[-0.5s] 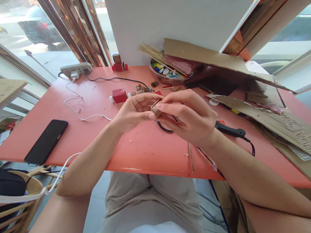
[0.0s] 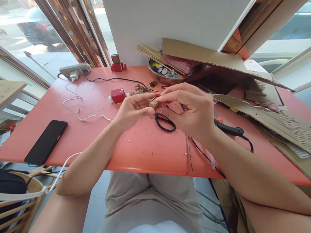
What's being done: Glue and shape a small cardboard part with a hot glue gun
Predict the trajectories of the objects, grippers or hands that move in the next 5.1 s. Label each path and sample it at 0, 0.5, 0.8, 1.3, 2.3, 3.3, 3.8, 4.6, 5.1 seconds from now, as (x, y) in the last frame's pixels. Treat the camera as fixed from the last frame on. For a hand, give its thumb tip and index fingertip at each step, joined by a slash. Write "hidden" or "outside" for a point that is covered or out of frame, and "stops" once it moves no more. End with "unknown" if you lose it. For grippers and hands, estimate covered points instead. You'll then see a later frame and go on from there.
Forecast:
small folded cardboard piece: (155, 104) (152, 109) (152, 111) (154, 110) (152, 107) (153, 108) (154, 104) (151, 107) (151, 107)
left hand: (158, 111)/(161, 97) (154, 111)/(160, 109) (152, 112)/(155, 113) (151, 111)/(155, 108) (147, 102)/(157, 107) (148, 104)/(157, 106) (151, 96)/(155, 99) (146, 90)/(156, 102) (149, 91)/(156, 102)
right hand: (154, 106)/(154, 106) (154, 107)/(152, 108) (151, 113)/(149, 107) (152, 112)/(150, 108) (153, 110)/(149, 106) (153, 108)/(148, 105) (153, 110)/(149, 97) (149, 113)/(143, 100) (150, 112)/(141, 101)

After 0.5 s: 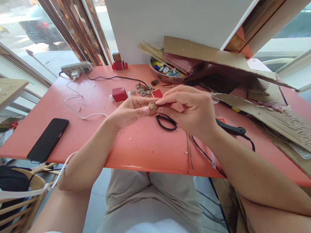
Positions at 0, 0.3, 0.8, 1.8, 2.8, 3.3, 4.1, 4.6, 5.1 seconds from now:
left hand: (156, 109)/(162, 107) (153, 110)/(156, 111) (152, 109)/(156, 107) (148, 100)/(158, 106) (149, 102)/(158, 105) (153, 95)/(156, 97) (148, 88)/(157, 101) (150, 89)/(157, 101) (152, 106)/(159, 107)
right hand: (155, 106)/(154, 106) (152, 111)/(150, 106) (153, 111)/(151, 106) (154, 108)/(150, 104) (154, 106)/(149, 104) (154, 109)/(150, 95) (150, 111)/(144, 98) (151, 111)/(142, 99) (151, 112)/(144, 109)

